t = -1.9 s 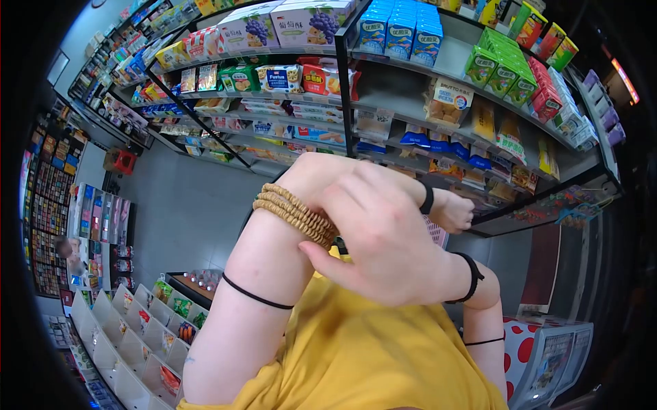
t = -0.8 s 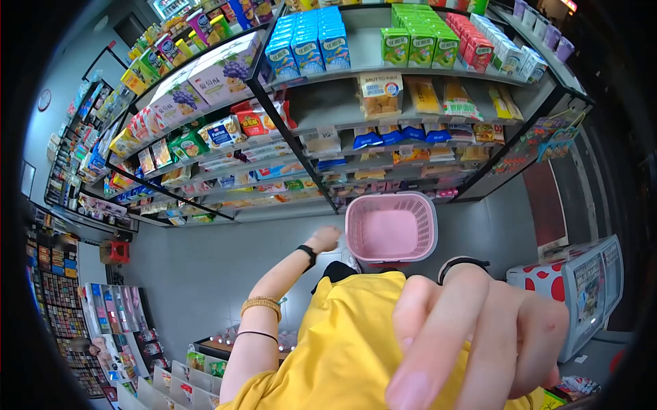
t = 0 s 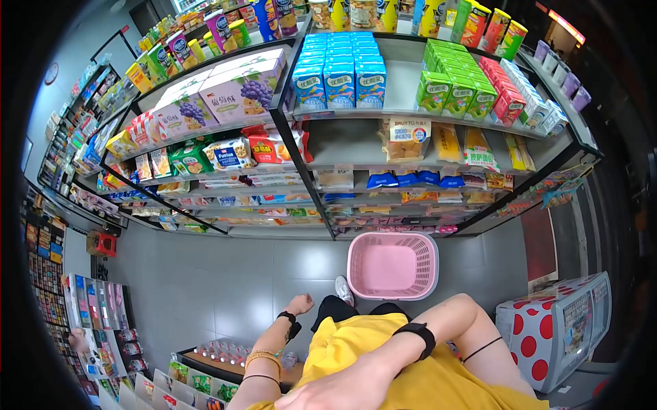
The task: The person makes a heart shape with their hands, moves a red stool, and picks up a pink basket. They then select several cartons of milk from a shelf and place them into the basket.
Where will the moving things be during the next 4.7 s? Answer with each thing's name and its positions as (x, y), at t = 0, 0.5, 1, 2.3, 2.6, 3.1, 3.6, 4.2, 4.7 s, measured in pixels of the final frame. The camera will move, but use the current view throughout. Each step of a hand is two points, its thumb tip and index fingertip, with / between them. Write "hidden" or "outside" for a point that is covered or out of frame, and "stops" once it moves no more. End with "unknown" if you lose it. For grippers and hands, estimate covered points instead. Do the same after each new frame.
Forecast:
left hand: (313, 303)/(309, 302) (305, 283)/(302, 281) (354, 248)/(353, 241) (313, 89)/(307, 61) (323, 90)/(326, 55) (325, 83)/(335, 57) (326, 82)/(338, 57) (325, 84)/(341, 59) (318, 84)/(343, 59)
right hand: outside (313, 392)/(293, 379) (443, 393)/(429, 388) (400, 248)/(401, 244) (406, 267)/(408, 263) (412, 307)/(412, 308) (417, 306)/(415, 307) (411, 310)/(409, 312) (412, 309)/(411, 310)

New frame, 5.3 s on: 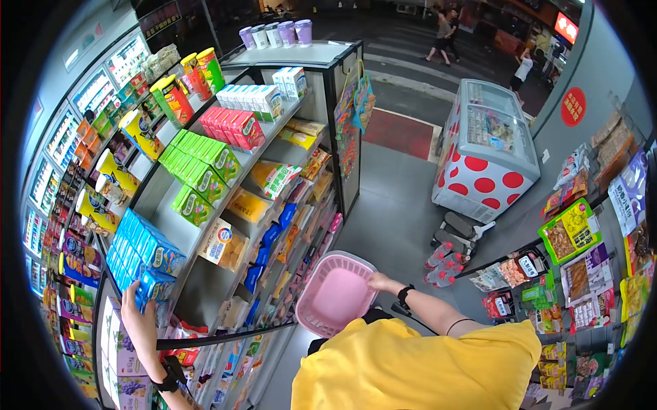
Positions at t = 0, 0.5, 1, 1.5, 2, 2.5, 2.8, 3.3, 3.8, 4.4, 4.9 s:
blue milk carton: (140, 294) (137, 302) (167, 320) (310, 318) (330, 316) (327, 315) (320, 307) (312, 308) hidden hidden hidden
blue milk carton: (157, 286) (156, 288) (194, 307) (343, 295) (360, 302) (352, 302) (347, 300) (329, 306) (324, 312) stops
left hand: (147, 305)/(136, 285) (144, 308)/(133, 288) (176, 327)/(164, 305) (308, 314)/(301, 304) (329, 307)/(328, 307) (324, 309)/(322, 309) (324, 308)/(321, 307) (313, 361)/(310, 361) (331, 369)/(329, 370) (220, 319)/(209, 310) (169, 267)/(141, 244)
right hand: (366, 284)/(367, 284) (310, 283)/(307, 279) (241, 326)/(211, 282) (346, 300)/(343, 289) (360, 307)/(364, 296) (351, 307)/(356, 296) (346, 306)/(350, 300) (328, 310)/(330, 307) (329, 314)/(325, 307) (339, 289)/(342, 289) (370, 287)/(371, 289)

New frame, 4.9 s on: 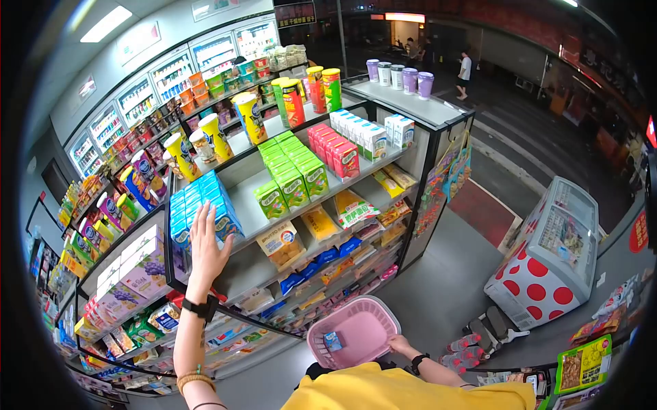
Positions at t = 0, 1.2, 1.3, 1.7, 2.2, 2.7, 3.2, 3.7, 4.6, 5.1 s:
blue milk carton: (226, 224) (280, 329) (284, 332) (318, 331) (324, 329) (326, 331) (329, 332) (329, 334) (302, 320) hidden
blue milk carton: (184, 241) (184, 241) (184, 241) (184, 241) (184, 241) (188, 240) (192, 240) (188, 240) (292, 325) (319, 325)
left hand: (228, 237)/(214, 207) (284, 344)/(287, 315) (284, 345)/(288, 317) (193, 265)/(184, 241) (186, 255)/(171, 227) (196, 251)/(188, 217) (191, 244)/(188, 223) (183, 248)/(179, 227) (285, 317)/(282, 304) (318, 352)/(303, 302)
right hand: (386, 342)/(387, 344) (293, 351)/(280, 324) (292, 350)/(284, 331) (326, 344)/(317, 324) (333, 334)/(324, 316) (337, 338)/(328, 317) (340, 339)/(331, 317) (340, 341)/(332, 323) (306, 321)/(295, 303) (324, 322)/(313, 307)

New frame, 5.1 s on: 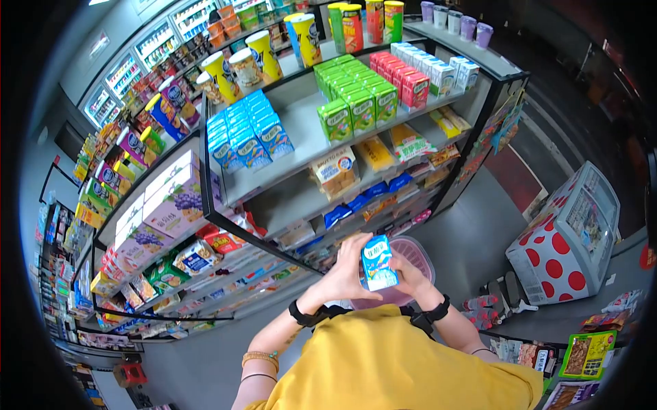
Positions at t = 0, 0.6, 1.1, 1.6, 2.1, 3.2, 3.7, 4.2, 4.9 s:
blue milk carton: (379, 263) (375, 272) (370, 278) (373, 282) (371, 299) (381, 286) (378, 280) (377, 276) (373, 274)
left hand: (380, 294)/(372, 235) (373, 295)/(375, 249) (371, 297)/(370, 255) (368, 305)/(364, 256) (360, 315)/(371, 274) (322, 316)/(314, 307) (317, 373)/(311, 372) (334, 373)/(332, 374) (335, 369)/(332, 370)
right hand: (389, 260)/(373, 243) (384, 271)/(370, 259) (380, 278)/(367, 266) (375, 285)/(365, 274) (380, 305)/(365, 293) (379, 286)/(378, 282) (378, 281)/(380, 276) (377, 277)/(380, 272) (370, 273)/(373, 272)

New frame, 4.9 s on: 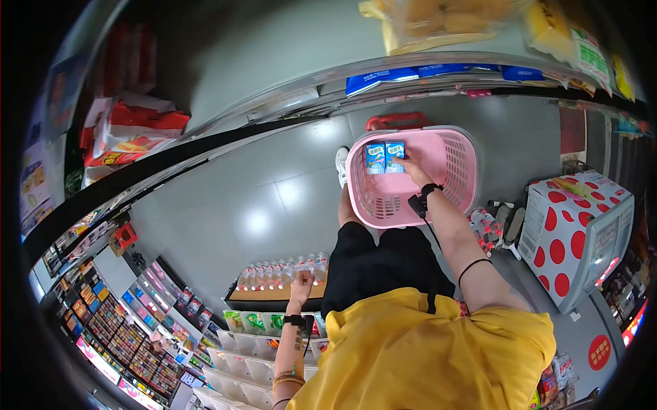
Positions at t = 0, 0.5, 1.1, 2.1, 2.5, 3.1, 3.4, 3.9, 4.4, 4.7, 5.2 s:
pair of blue milk cartons: hidden hidden hidden hidden hidden (356, 366) (385, 341) (407, 340) (424, 339) (417, 301) (405, 295)
left hand: (312, 277)/(308, 274) (323, 254)/(315, 236) unknown
right hand: (392, 156)/(396, 151) (423, 181)/(425, 191) (457, 219)/(453, 218) (458, 218)/(455, 214) (463, 223)/(459, 217) (440, 405)/(484, 350) (401, 384)/(382, 327) (425, 362)/(400, 309) (426, 356)/(412, 297) (421, 329)/(412, 268) (411, 314)/(398, 261)

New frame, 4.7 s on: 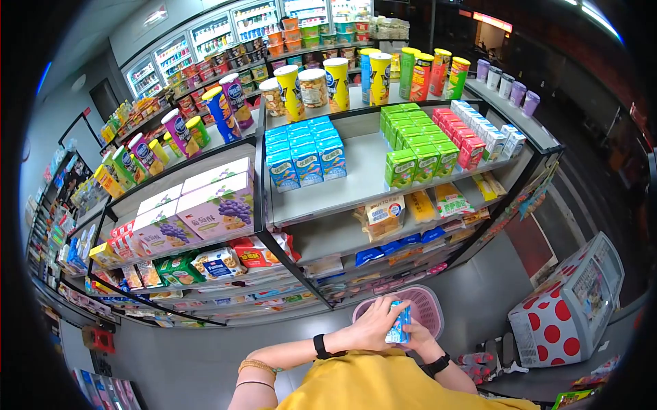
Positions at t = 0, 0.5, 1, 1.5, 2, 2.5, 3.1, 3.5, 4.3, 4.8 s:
pair of blue milk cartons: (398, 323) (391, 323) (394, 323) (393, 324) (391, 326) (393, 330) (392, 328) (396, 326) (385, 329) (378, 329)
left hand: (396, 341)/(409, 302) (391, 338)/(402, 306) (393, 339)/(406, 307) (386, 338)/(402, 306) (390, 342)/(402, 307) (393, 345)/(405, 311) (390, 344)/(403, 309) (400, 347)/(407, 305) (389, 338)/(395, 306) (384, 336)/(383, 306)
right hand: (403, 327)/(391, 311) (396, 323)/(385, 310) (400, 323)/(388, 311) (400, 322)/(387, 310) (400, 322)/(388, 308) (403, 324)/(390, 311) (400, 324)/(389, 314) (400, 324)/(390, 314) (395, 334)/(385, 311) (380, 343)/(383, 310)

